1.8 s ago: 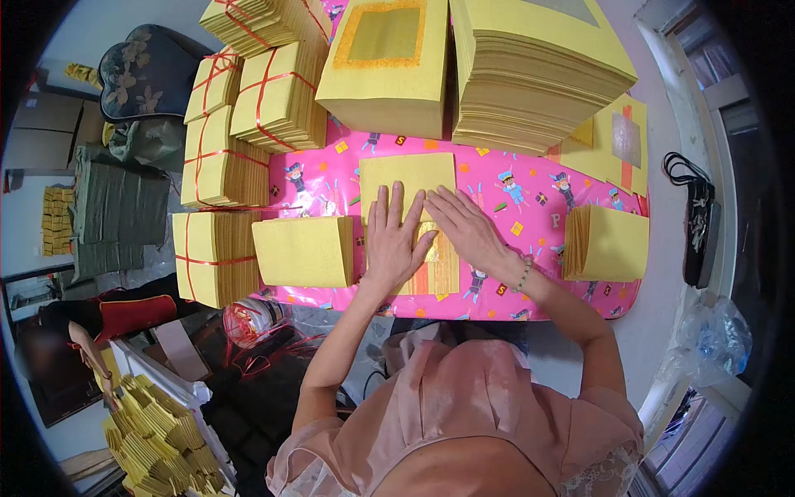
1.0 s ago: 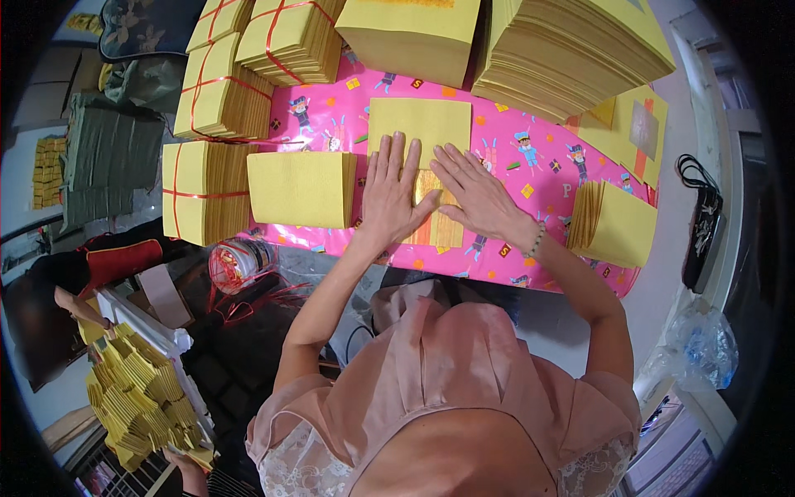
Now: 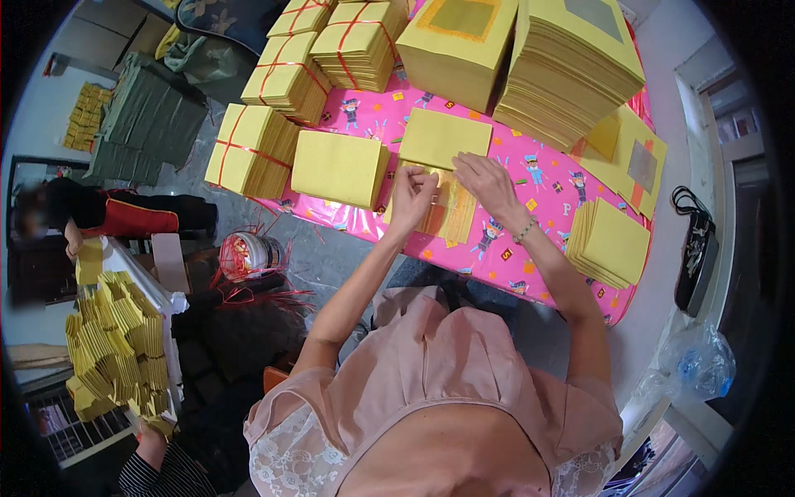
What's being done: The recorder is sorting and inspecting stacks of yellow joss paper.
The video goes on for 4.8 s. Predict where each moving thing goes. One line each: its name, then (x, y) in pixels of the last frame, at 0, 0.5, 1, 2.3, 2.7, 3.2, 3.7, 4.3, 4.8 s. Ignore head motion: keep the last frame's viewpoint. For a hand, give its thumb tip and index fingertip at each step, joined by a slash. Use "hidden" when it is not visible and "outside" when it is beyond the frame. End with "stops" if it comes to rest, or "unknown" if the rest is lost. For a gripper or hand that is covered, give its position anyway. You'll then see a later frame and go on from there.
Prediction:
folded yellow joss paper bundle: (445, 140) (442, 132) (337, 163) stops
thin pile of gold-foil joss paper: (441, 199) (441, 199) (441, 199) (436, 181) (440, 178) (442, 175) (443, 185) stops
left hand: (434, 174)/(424, 168) (434, 149)/(426, 137) (317, 174)/(306, 170) (353, 180)/(337, 154) (418, 196)/(414, 166) (435, 216)/(424, 178) (443, 235)/(422, 188) (442, 210)/(421, 165) (432, 67)/(432, 44)
right hand: (459, 176)/(457, 158) (474, 145)/(476, 119) (357, 141)/(363, 131) (416, 153)/(419, 138) (456, 245)/(468, 196) (459, 240)/(467, 199) (460, 246)/(470, 210) (479, 153)/(482, 127) (465, 68)/(469, 59)

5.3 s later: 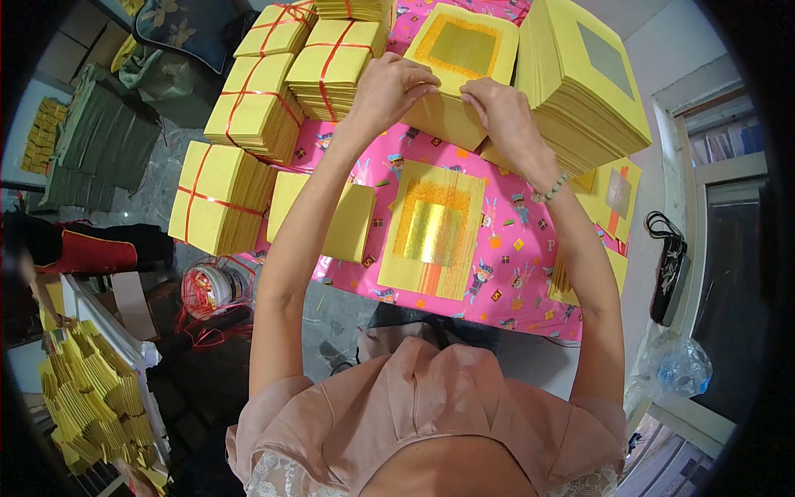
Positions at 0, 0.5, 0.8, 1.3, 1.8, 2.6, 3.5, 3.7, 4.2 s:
thin pile of gold-foil joss paper: (434, 230) (434, 230) (434, 230) (434, 230) (429, 231) (432, 225) (447, 251) (442, 262) (439, 263)
few gold-foil joss paper sheets: (461, 50) (461, 51) (462, 47) (466, 56) (429, 90) (329, 199) (437, 319) hidden hidden
left hand: (432, 89)/(434, 80) (432, 88)/(432, 81) (433, 85)/(432, 77) (449, 80)/(442, 59) (367, 25)/(372, 8) (277, 274)/(276, 249) (405, 325)/(426, 309) (386, 315)/(374, 302) (397, 301)/(390, 294)
right hand: (467, 98)/(473, 98) (469, 95)/(471, 93) (471, 92)/(470, 89) (471, 84)/(475, 80) (450, 293)/(441, 261) (451, 273)/(444, 254) (458, 306)/(448, 286) (460, 314)/(447, 297) (455, 322)/(459, 286)

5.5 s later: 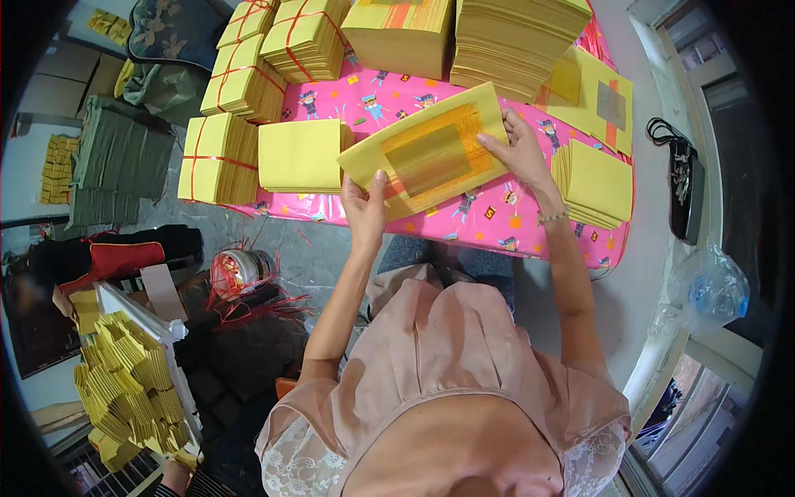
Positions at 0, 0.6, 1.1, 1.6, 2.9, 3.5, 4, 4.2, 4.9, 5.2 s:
thin pile of gold-foil joss paper: (427, 154) (439, 179) (444, 204) (443, 186) (462, 177) (468, 166) (461, 168) (458, 161) (456, 159) (440, 178)
left hand: (380, 170)/(373, 158) (407, 205)/(403, 188) (415, 270)/(403, 221) (424, 226)/(417, 207) (448, 179)/(438, 148) (445, 173)/(441, 148) (441, 171)/(439, 150) (446, 157)/(444, 132) (446, 150)/(445, 130) (427, 169)/(424, 144)
right hand: (482, 128)/(482, 113) (464, 132)/(463, 107) (437, 164)/(423, 144) (440, 172)/(426, 149) (463, 193)/(468, 157) (466, 180)/(477, 148) (461, 181)/(469, 158) (463, 165)/(467, 145) (475, 136)/(467, 132) (474, 137)/(465, 133)

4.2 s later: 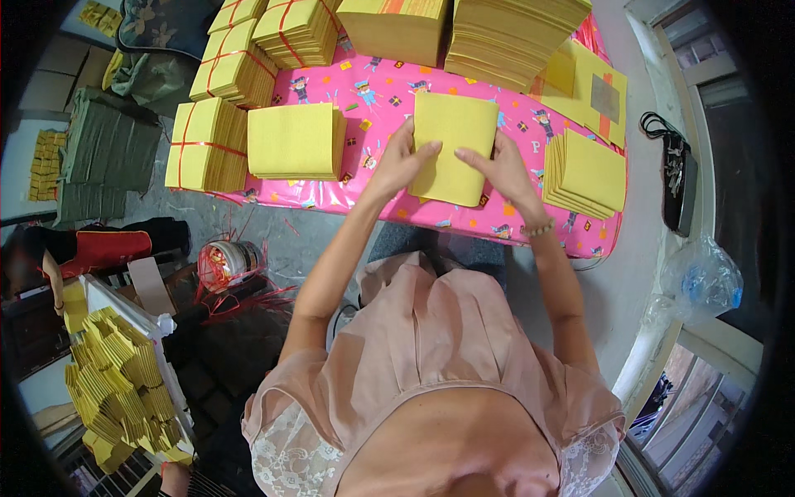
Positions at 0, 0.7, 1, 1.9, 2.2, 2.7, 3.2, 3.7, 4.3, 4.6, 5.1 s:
thin pile of gold-foil joss paper: (452, 148) (450, 145) (435, 164) (395, 189) (379, 187) (364, 219) (286, 184) (290, 143) (301, 146) (298, 144) (290, 137)
left hand: (440, 143)/(438, 119) (440, 136)/(439, 116) (421, 155)/(418, 130) (378, 182)/(371, 153) (362, 185)/(353, 156) (355, 214)/(352, 180) (299, 171)/(295, 144) (304, 123)/(309, 102) (315, 131)/(313, 104) (319, 140)/(311, 113) (332, 75)/(327, 61)
right hand: (457, 151)/(462, 132) (470, 123)/(462, 119) (469, 123)/(460, 120) (416, 218)/(411, 219) (411, 226)/(409, 226) (407, 200)/(403, 197) (342, 177)/(336, 174) (328, 145)/(334, 151) (338, 155)/(345, 156) (330, 159)/(342, 158) (425, 91)/(442, 69)

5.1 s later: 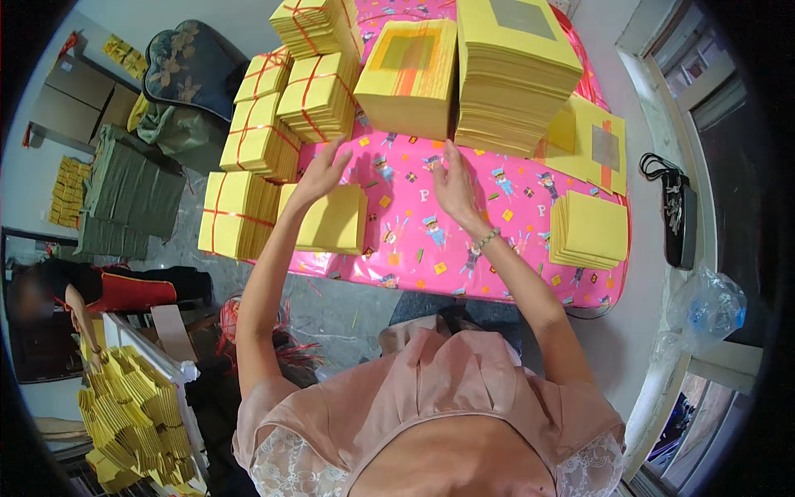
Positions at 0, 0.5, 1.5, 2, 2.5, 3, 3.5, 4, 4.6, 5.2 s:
tall stack of gold-foil joss paper: (407, 76) (409, 76) (406, 106) (405, 133) (403, 186) (412, 193) (414, 196) (414, 208) stops
left hand: (350, 153)/(345, 137) (353, 100)/(373, 100) (343, 143)/(370, 140) (348, 181)/(367, 169) (347, 236)/(363, 223) (349, 236)/(366, 223) (345, 265)/(358, 250) (408, 280)/(410, 252) (402, 264)/(401, 254) (404, 261)/(399, 253)
right hand: (435, 165)/(450, 141) (429, 155)/(449, 135) (454, 166)/(451, 162) (458, 193)/(457, 194) (455, 265)/(454, 243) (454, 269)/(451, 255) (492, 250)/(490, 230) (450, 278)/(452, 256) (452, 260)/(453, 253) (452, 259)/(455, 253)

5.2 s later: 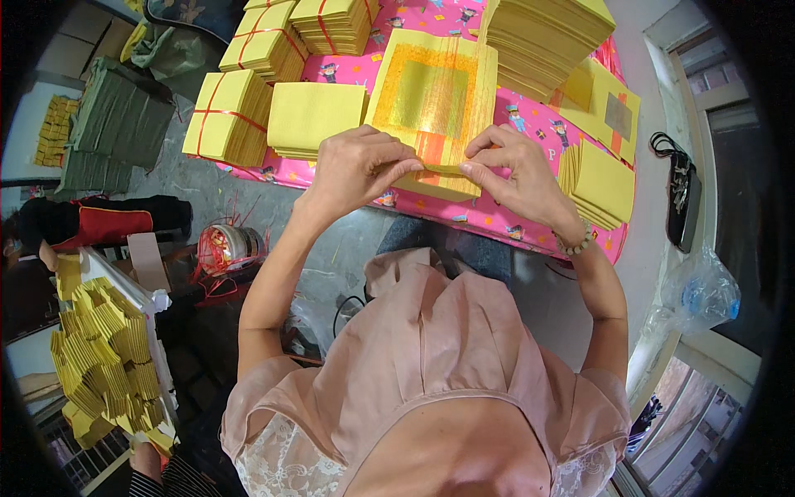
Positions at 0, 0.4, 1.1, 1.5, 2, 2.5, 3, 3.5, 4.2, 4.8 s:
folded yellow joss paper bundle: (434, 99) (437, 92) (439, 69) (438, 71) (438, 75) (435, 77) (433, 77) (434, 81) (434, 86) (433, 74)
left hand: (415, 168)/(409, 159) (418, 148)/(410, 136) (457, 134)/(459, 73) (458, 132)/(458, 73) (457, 136)/(455, 79) (453, 143)/(451, 85) unknown
right hand: (467, 173)/(469, 169) (467, 148)/(477, 140) (477, 54)/(484, 63) (450, 47)/(456, 38) (439, 58)/(443, 45) (445, 67)/(447, 47) (439, 70)/(441, 48) (466, 131)/(462, 100) (468, 171)/(454, 121) (464, 144)/(451, 109)

